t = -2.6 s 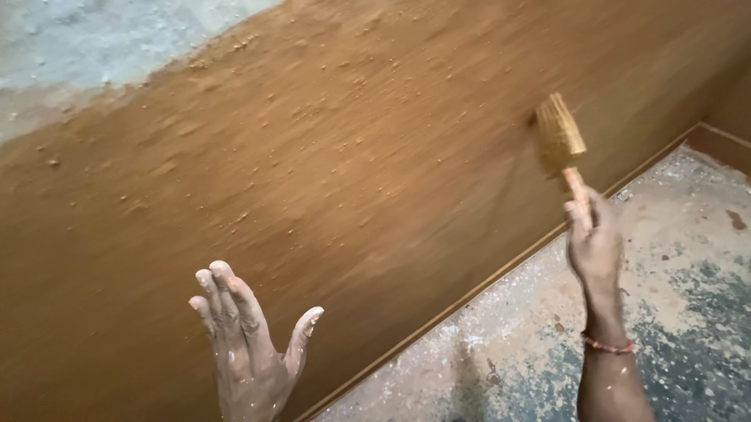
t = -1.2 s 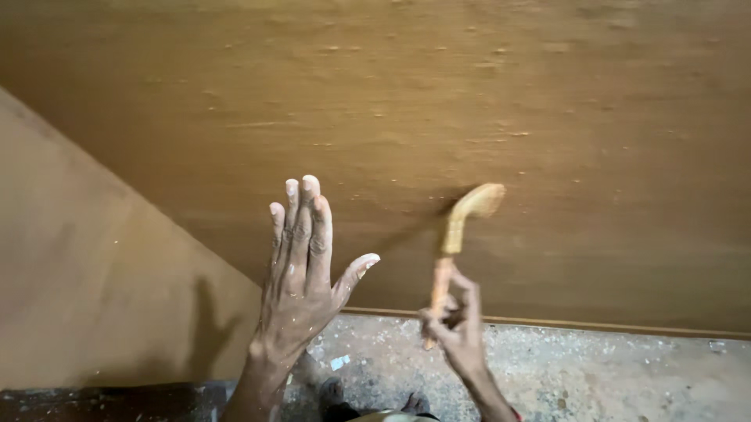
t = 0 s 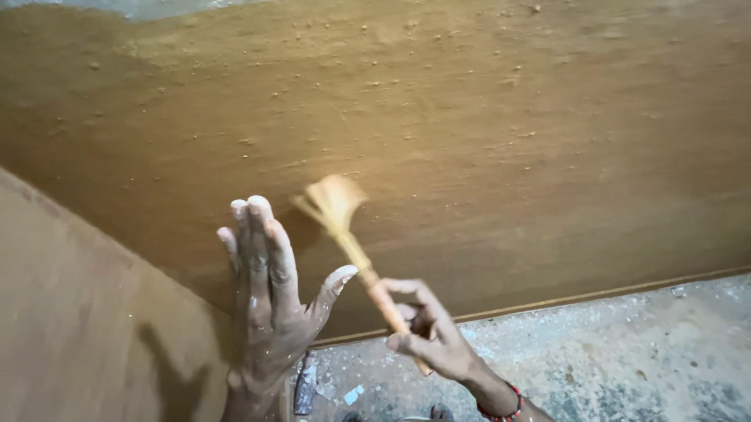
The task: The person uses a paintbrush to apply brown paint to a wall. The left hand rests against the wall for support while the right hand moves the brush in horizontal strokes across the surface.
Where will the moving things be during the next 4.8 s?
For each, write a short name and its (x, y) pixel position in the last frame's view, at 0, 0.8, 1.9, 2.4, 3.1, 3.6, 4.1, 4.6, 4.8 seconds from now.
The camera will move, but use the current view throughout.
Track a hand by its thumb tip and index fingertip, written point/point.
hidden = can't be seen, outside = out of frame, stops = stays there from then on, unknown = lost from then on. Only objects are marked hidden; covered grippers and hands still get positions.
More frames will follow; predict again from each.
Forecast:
wide paintbrush with orange handle: (360, 263) (540, 164) (736, 111) (520, 184) (512, 219) outside (537, 254) outside outside
left hand: (349, 270)/(269, 220) (326, 262)/(232, 213) (360, 247)/(285, 196) (363, 262)/(293, 213) (461, 248)/(414, 151) (517, 246)/(496, 156) (557, 246)/(549, 150) (561, 242)/(557, 153) (577, 236)/(579, 148)
right hand: (391, 337)/(390, 283) (524, 218)/(537, 191) (715, 181)/(722, 132) (558, 252)/(538, 208) (550, 289)/(536, 242) outside (578, 303)/(555, 267) outside outside

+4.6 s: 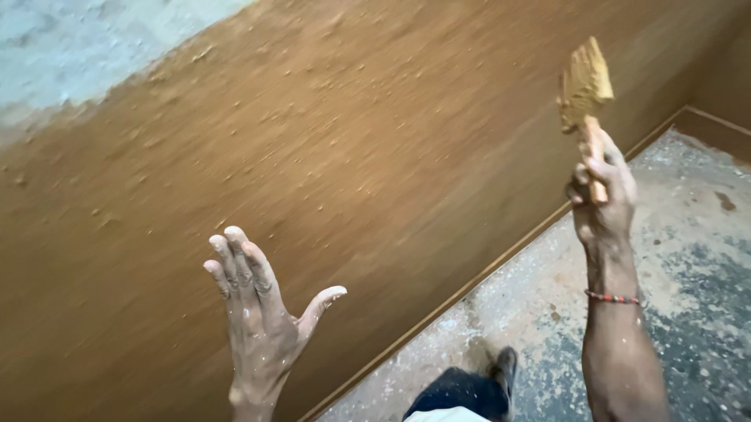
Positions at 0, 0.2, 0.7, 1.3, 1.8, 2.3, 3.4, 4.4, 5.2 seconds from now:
wide paintbrush with orange handle: (589, 117) (497, 139) (561, 98) (413, 194) outside (478, 110) outside (662, 10) (554, 98)
left hand: (340, 293)/(243, 246) (349, 281)/(250, 237) (335, 252)/(219, 192) (305, 131)/(220, 31) (308, 135)/(211, 32) (327, 97)/(235, 2) (404, 36)/outside (380, 44)/outside (395, 21)/outside
right hand: (591, 162)/(594, 125) (520, 202)/(510, 159) (589, 155)/(568, 107) (491, 231)/(443, 197) (676, 22)/outside (547, 162)/(501, 128) (700, 43)/outside (675, 76)/(666, 30) (585, 140)/(567, 107)

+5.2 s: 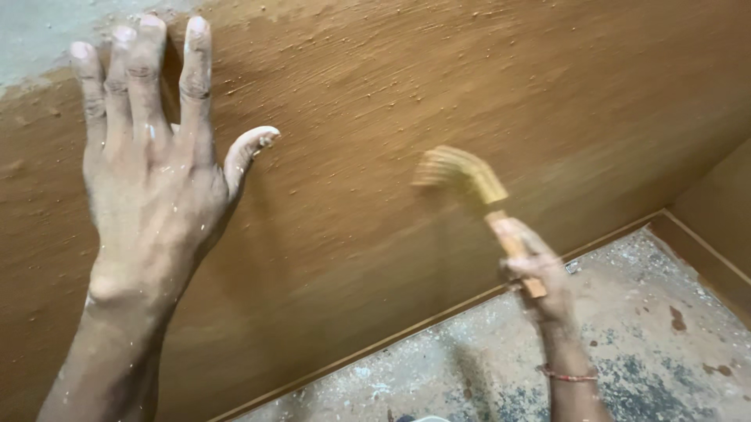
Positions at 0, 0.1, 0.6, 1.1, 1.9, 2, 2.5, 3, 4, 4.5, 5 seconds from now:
wide paintbrush with orange handle: (492, 209) (574, 186) (422, 241) (589, 177) (502, 147) (589, 118) (482, 140) (637, 69) (669, 53) (566, 119) (632, 90)
left hand: (278, 135)/(191, 17) (272, 143)/(189, 27) (260, 129)/(168, 18) (264, 124)/(173, 3) (288, 81)/outside (288, 86)/outside (304, 48)/outside (334, 76)/outside (428, 24)/outside (433, 28)/outside (429, 56)/outside
right hand: (511, 258)/(504, 219) (583, 244)/(589, 200) (445, 294)/(440, 256) (597, 229)/(601, 190) (529, 198)/(520, 156) (605, 173)/(603, 132) (509, 204)/(500, 162) (680, 134)/(659, 87) (716, 125)/(699, 70) (592, 185)/(584, 139) (667, 149)/(654, 108)

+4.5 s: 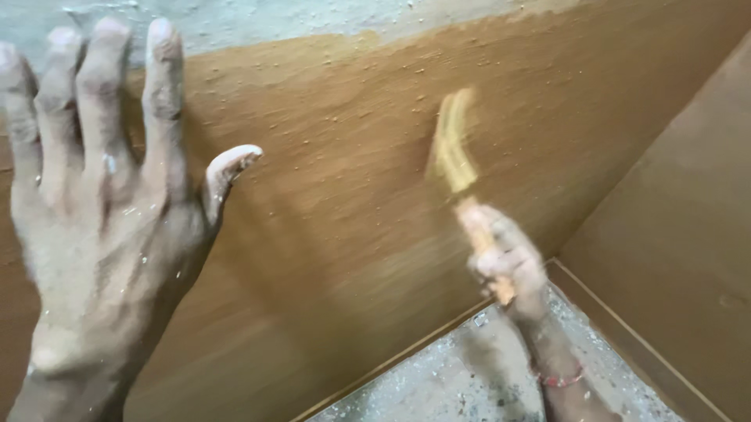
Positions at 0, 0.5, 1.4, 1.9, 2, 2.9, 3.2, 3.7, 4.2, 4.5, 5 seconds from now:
wide paintbrush with orange handle: (465, 193) (521, 170) (467, 223) (495, 198) (437, 236) (524, 201) (605, 169) (468, 187) (665, 110) (489, 165) (675, 68)
left hand: (263, 147)/(159, 30) (291, 154)/(236, 49) (377, 246)/(331, 179) (381, 263)/(338, 200) (391, 261)/(351, 197) (383, 257)/(348, 192) (357, 257)/(323, 185) (387, 236)/(356, 163) (395, 230)/(365, 154) (420, 227)/(397, 146) (433, 227)/(404, 138)
right hand: (487, 261)/(482, 213) (551, 228)/(541, 187) (497, 266)/(484, 232) (518, 223)/(505, 205) (468, 274)/(456, 246) (537, 227)/(532, 211) (602, 192)/(605, 189) (501, 208)/(486, 190) (668, 127)/(678, 138) (526, 186)/(512, 169) (683, 105)/(691, 88)

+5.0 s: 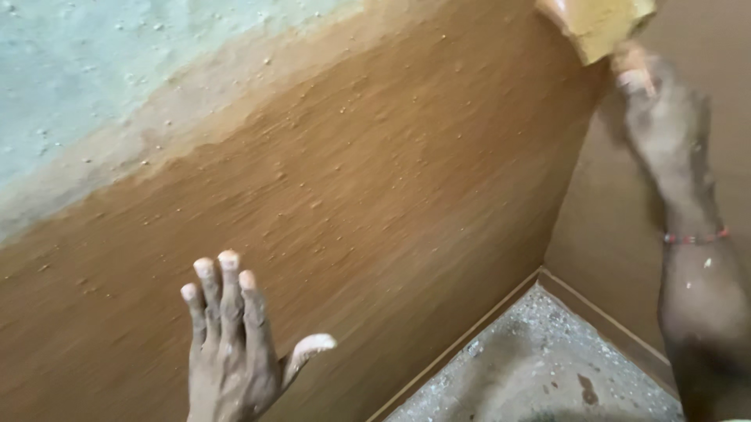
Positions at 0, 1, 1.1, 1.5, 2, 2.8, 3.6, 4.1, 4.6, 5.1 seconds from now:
wide paintbrush with orange handle: (618, 45) (602, 127) (613, 123) (451, 259) (601, 174) (497, 213) (477, 245) (632, 123) (485, 231) (672, 64)
left hand: (327, 343)/(238, 278) (362, 324)/(293, 268) (363, 325)/(293, 269) (372, 333)/(296, 277) (374, 332)/(307, 281) (413, 301)/(353, 243) (443, 282)/(387, 216) (436, 281)/(381, 218) (473, 266)/(423, 199) (472, 267)/(423, 201)
right hand: (639, 89)/(646, 63) (609, 161)/(618, 142) (616, 152)/(628, 135) (479, 282)/(466, 269) (609, 208)/(611, 193) (529, 235)/(515, 216) (514, 270)/(501, 258) (636, 152)/(647, 133) (531, 242)/(514, 225) (679, 91)/(688, 82)

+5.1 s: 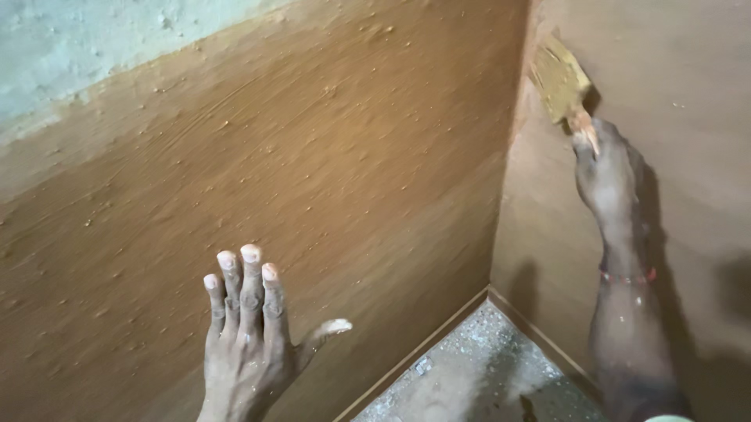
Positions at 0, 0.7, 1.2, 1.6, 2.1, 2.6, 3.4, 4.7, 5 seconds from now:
wide paintbrush with orange handle: (574, 110) (564, 34) (518, 180) (545, 67) (556, 61) (329, 239) (422, 203) (572, 159) (522, 161)
left hand: (344, 324)/(263, 267) (331, 333)/(249, 275) (319, 335)/(233, 277) (319, 336)/(230, 282) (306, 337)/(216, 284) (313, 337)/(224, 286) (338, 338)/(253, 284) (333, 339)/(254, 288) (324, 341)/(239, 293)
right hand: (579, 139)/(590, 130) (570, 76)/(583, 51) (529, 191)/(532, 185) (555, 98)/(566, 89) (572, 101)/(587, 85) (386, 267)/(373, 238) (451, 243)/(440, 214) (575, 191)/(586, 181) (533, 196)/(533, 176)

